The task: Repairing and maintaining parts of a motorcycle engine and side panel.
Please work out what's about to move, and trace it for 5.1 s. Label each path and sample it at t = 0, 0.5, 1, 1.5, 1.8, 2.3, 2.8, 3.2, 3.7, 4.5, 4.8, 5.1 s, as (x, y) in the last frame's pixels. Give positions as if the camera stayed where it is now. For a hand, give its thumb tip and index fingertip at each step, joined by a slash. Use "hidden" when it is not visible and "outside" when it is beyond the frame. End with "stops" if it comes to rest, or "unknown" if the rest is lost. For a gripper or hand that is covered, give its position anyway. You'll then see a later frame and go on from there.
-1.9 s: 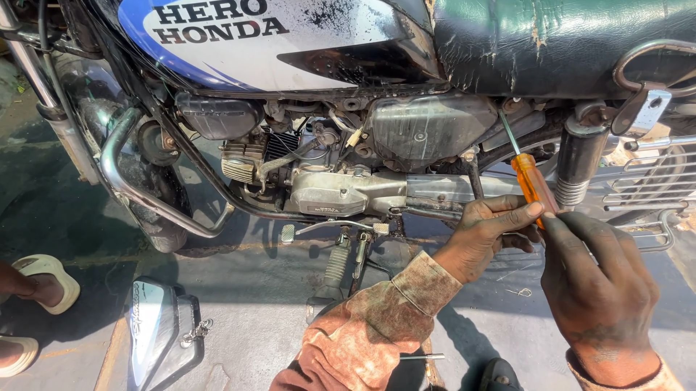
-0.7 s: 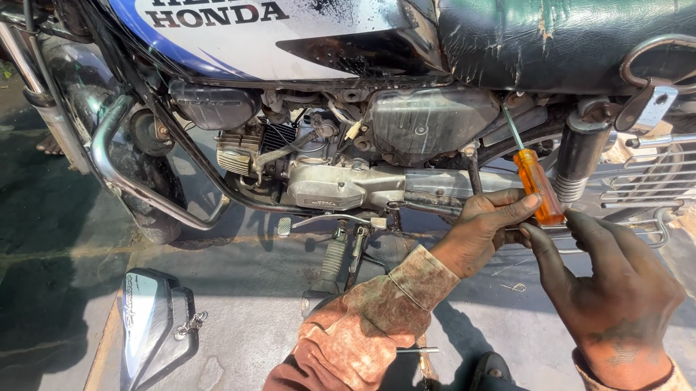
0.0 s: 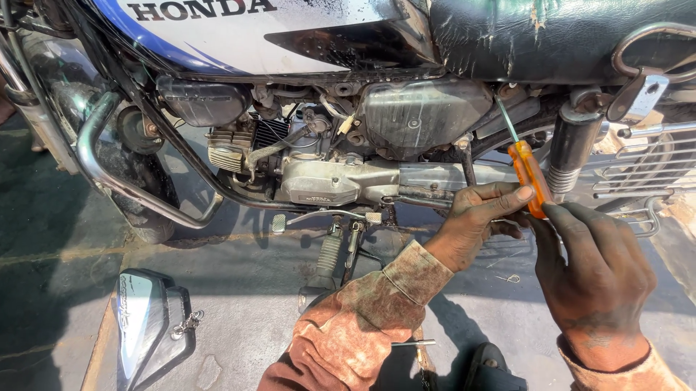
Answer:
right hand: (540, 220)/(554, 209) (525, 230)/(568, 203) (534, 222)/(558, 200) (536, 223)/(548, 203) (522, 231)/(566, 200) (539, 222)/(558, 206) (541, 223)/(557, 208) (532, 227)/(573, 202) (539, 220)/(559, 206) (537, 223)/(564, 203) (539, 223)/(558, 204) (530, 227)/(567, 203)

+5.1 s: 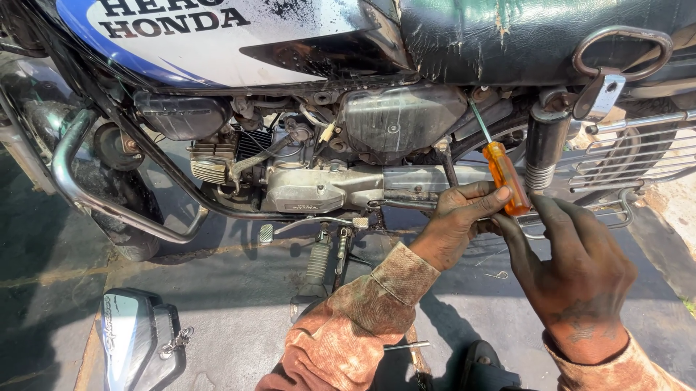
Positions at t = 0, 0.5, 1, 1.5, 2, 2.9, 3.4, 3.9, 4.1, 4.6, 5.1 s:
right hand: (505, 220)/(538, 195) (513, 218)/(529, 201) (512, 217)/(530, 201) (513, 218)/(527, 199) (506, 217)/(532, 200) (511, 219)/(532, 201) (516, 218)/(524, 204) (514, 214)/(526, 201) (508, 221)/(534, 198) (519, 218)/(526, 206) (513, 219)/(535, 199)

